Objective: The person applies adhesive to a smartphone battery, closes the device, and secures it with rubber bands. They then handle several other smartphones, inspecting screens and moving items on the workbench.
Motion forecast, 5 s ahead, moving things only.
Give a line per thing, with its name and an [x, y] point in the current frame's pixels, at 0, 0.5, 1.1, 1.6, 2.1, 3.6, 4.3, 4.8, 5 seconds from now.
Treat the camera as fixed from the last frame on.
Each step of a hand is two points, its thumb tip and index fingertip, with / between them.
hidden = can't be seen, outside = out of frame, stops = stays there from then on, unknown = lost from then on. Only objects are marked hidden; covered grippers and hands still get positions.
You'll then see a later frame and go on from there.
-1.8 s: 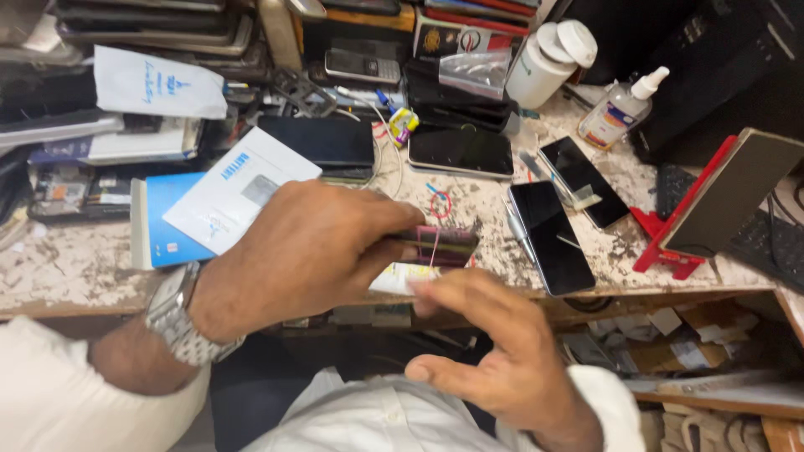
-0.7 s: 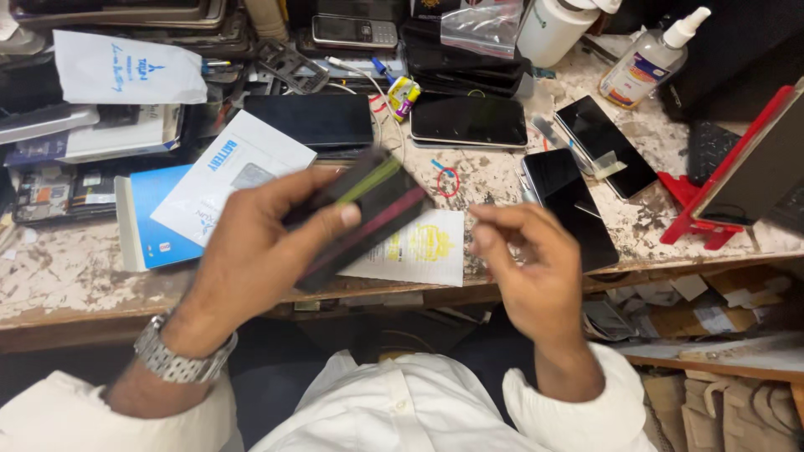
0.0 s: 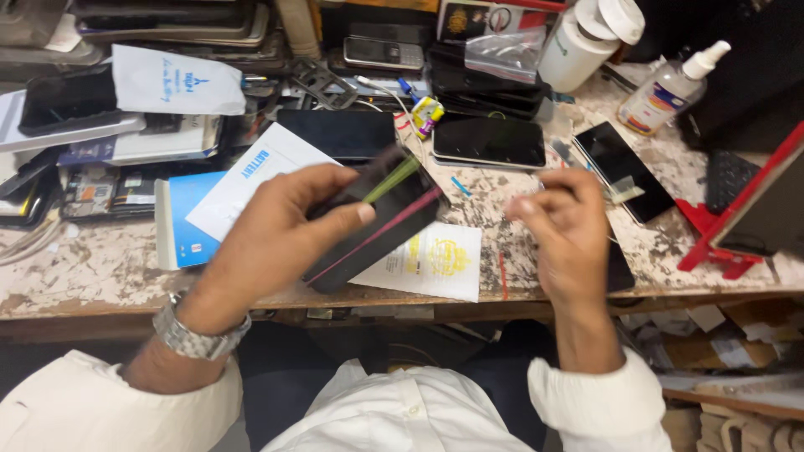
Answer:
black smartphone with rubber bands: [364, 220] [413, 261] [378, 249] [381, 258] [389, 296] [362, 289] [314, 216] [307, 270] [308, 271]
pink rubber band: [516, 205] [425, 267] [413, 273] [410, 252] [394, 291] [309, 314] [305, 321] [302, 325] [296, 318]
red rubber band: [402, 123] [402, 123] [402, 123] [402, 123] [402, 123] [402, 123] [414, 127] [427, 130] [463, 242]
left hand: [368, 216]/[375, 191] [393, 265]/[398, 240] [366, 248]/[382, 214] [360, 246]/[371, 210] [361, 318]/[374, 291] [329, 306]/[332, 280] [301, 199]/[307, 183] [275, 249]/[299, 246] [285, 233]/[313, 238]
right hand: [522, 206]/[540, 179] [447, 294]/[463, 222] [483, 311]/[453, 200] [589, 321]/[562, 290] [410, 331]/[413, 288] [453, 216]/[450, 200] [391, 109]/[385, 97] [441, 144]/[449, 119] [485, 234]/[487, 200]

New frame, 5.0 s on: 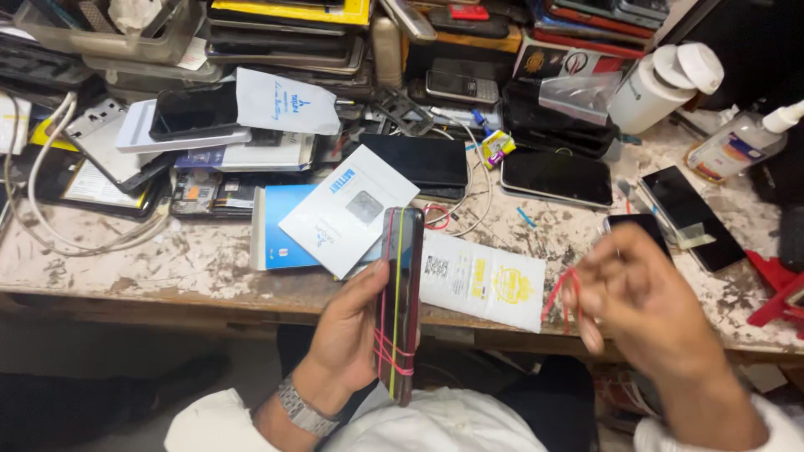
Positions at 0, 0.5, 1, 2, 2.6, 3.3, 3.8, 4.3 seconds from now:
black smartphone with rubber bands: [400, 305] [414, 320] [395, 333] [428, 323] [435, 332] [398, 291] [454, 321] [424, 308]
pink rubber band: [394, 354] [407, 373] [391, 385] hidden hidden [370, 342] [378, 351] [387, 361]
red rubber band: [564, 295] [508, 226] stops
knotted pink-red rubber band: [436, 217] [436, 217] [429, 218] [470, 315] [455, 308] [463, 281] [469, 313] [448, 293]
left hand: [381, 265]/[406, 273] [390, 290]/[419, 284] [371, 301]/[397, 273] [443, 333]/[430, 312] [442, 311]/[441, 306] [377, 249]/[389, 265] [458, 300]/[442, 299] [400, 266]/[423, 275]
right hand: [589, 290]/[592, 255] [569, 299]/[573, 277] [447, 239]/[447, 230] [486, 332]/[485, 319] [454, 325]/[457, 313] [578, 319]/[571, 320] [491, 364]/[500, 357] [565, 313]/[562, 314]

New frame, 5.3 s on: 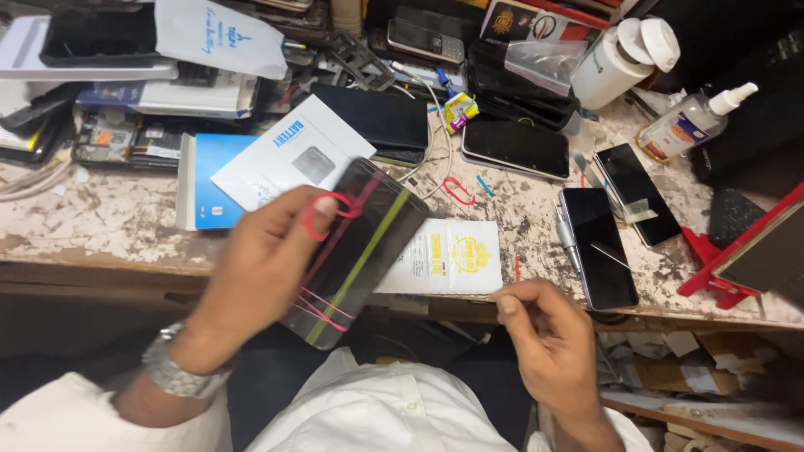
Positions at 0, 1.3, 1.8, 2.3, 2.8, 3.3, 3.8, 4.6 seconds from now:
black smartphone with rubber bands: [352, 254] [475, 260] [439, 260] stops
pink rubber band: [320, 310] hidden hidden [407, 261] stops
knotted pink-red rubber band: [327, 213] [506, 270] [470, 266] [477, 317] [465, 341] [458, 322] [424, 325] [457, 333]
left hand: [325, 207]/[342, 225] [509, 253]/[496, 246] [427, 240]/[429, 262] [458, 320]/[464, 318] [445, 347]/[452, 330] [454, 317]/[450, 325] [419, 288]/[415, 294] [452, 328]/[444, 328]
right hand: [507, 305]/[503, 298] [510, 283]/[516, 271] [512, 293]/[513, 285] [476, 350]/[485, 340] [470, 325]/[468, 332] [450, 342]/[464, 318] [441, 347]/[443, 340] [467, 316]/[462, 316]

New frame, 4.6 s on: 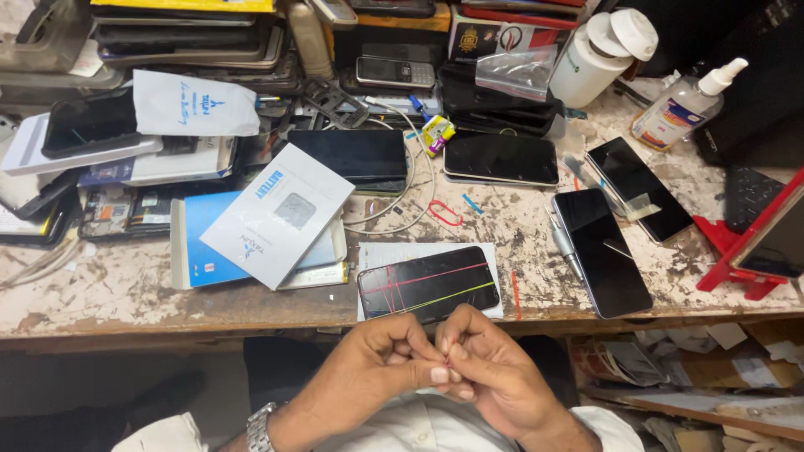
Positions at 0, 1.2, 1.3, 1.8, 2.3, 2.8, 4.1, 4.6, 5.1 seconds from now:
black smartphone with rubber bands: [427, 286] [427, 286] [427, 286] [427, 286] [427, 286] [427, 286] [443, 287] [452, 336] [400, 283]
pink rubber band: [392, 290] [392, 290] [392, 290] [392, 290] [392, 290] [392, 290] hidden hidden [374, 339]
knotted pink-red rubber band: [447, 367] [436, 394] [437, 394] [435, 366] [440, 315] hidden [512, 374] [510, 377] [438, 282]
left hand: [440, 363]/[432, 364] [423, 384]/[431, 392] [424, 383]/[432, 392] [418, 357]/[429, 366] [396, 295]/[402, 300] [474, 159]/[471, 143] [445, 322]/[434, 251] [455, 363]/[453, 344] [389, 259]/[398, 223]
right hand: [457, 347]/[454, 347] [440, 402]/[449, 386] [446, 398]/[452, 378] [436, 388]/[449, 353] [495, 320]/[498, 311] [486, 155]/[486, 151] [514, 398]/[505, 334] [503, 405]/[518, 301] [525, 386]/[547, 366]

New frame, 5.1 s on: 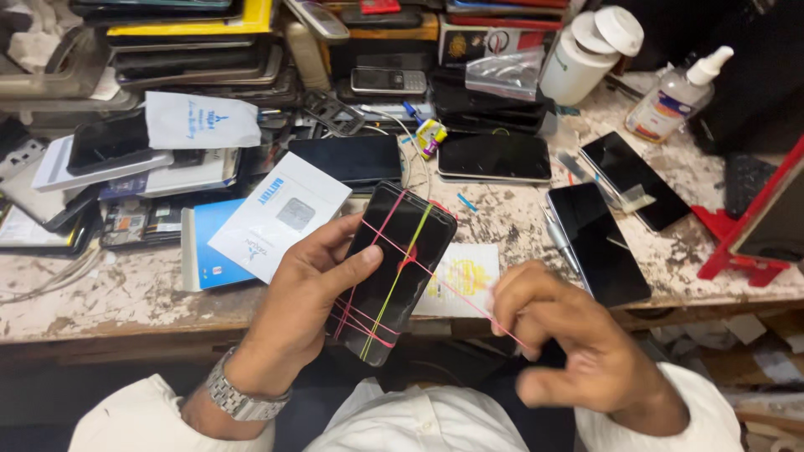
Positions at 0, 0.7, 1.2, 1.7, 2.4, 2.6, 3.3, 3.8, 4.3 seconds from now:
black smartphone with rubber bands: [391, 272] [386, 259] [386, 286] [407, 277] [446, 229] [447, 231] [454, 231] [453, 231] [437, 238]
white battery box: [279, 216] [279, 216] [279, 216] [279, 216] [276, 200] [247, 213] [259, 222] [102, 98] [76, 112]
blue battery box: [224, 247] [224, 247] [224, 247] [224, 247] [224, 247] [224, 247] [217, 201] [119, 119] [91, 148]
white phone battery with yellow edges: [309, 268] [309, 268] [309, 268] [309, 268] [309, 268] [309, 268] [309, 268] [309, 268] [303, 249]
pink rubber band: [367, 325] [384, 320] [400, 321] [414, 322] [462, 263] [463, 265] [468, 267] [469, 270] [459, 266]
knotted pink-red rubber band: [421, 266] [403, 220] [392, 285] [407, 236] [429, 208] [429, 210] [436, 209] [435, 210] [411, 220]
left hand: [376, 248]/[387, 216] [369, 240]/[386, 214] [371, 307]/[380, 270] [385, 281]/[375, 251] [290, 247]/[248, 166] [254, 262]/[241, 182] [242, 265]/[242, 210] [100, 131]/[83, 92] [289, 252]/[268, 195]
right hand: [502, 359]/[526, 342] [642, 321]/[570, 223] [405, 416]/[404, 323] [421, 338]/[464, 242] [429, 271]/[451, 198] [432, 276]/[452, 205] [435, 273]/[458, 207] [433, 275]/[457, 206] [431, 265]/[443, 217]

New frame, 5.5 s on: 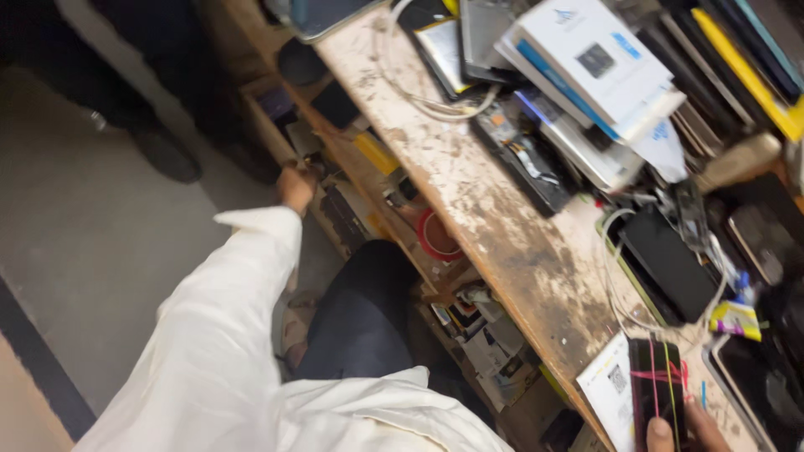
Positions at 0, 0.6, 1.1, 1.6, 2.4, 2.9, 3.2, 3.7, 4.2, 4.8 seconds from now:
black smartphone with rubber bands: [660, 399] [669, 434] [627, 430] [624, 407] outside hidden hidden hidden hidden hidden
white and yellow paper slip: [609, 392] [609, 392] [609, 392] [584, 393] [716, 1] hidden hidden hidden hidden hidden
knotted pink-red rubber band: [663, 375] [661, 402] [618, 403] [614, 382] outside hidden hidden hidden hidden hidden
left hand: [328, 157]/[299, 148] [402, 300]/[407, 291] [554, 354]/[567, 338] [567, 311]/[577, 290] [549, 282]/[556, 261] [469, 246]/[456, 242] [447, 226]/[447, 216] [448, 238]/[442, 222] [516, 279]/[526, 254] [546, 291]/[561, 265]
right hand: [658, 412]/[683, 394] outside/[699, 428] outside/[650, 419] [600, 444]/[642, 400] [734, 43]/outside outside outside outside outside [716, 418]/[769, 376]

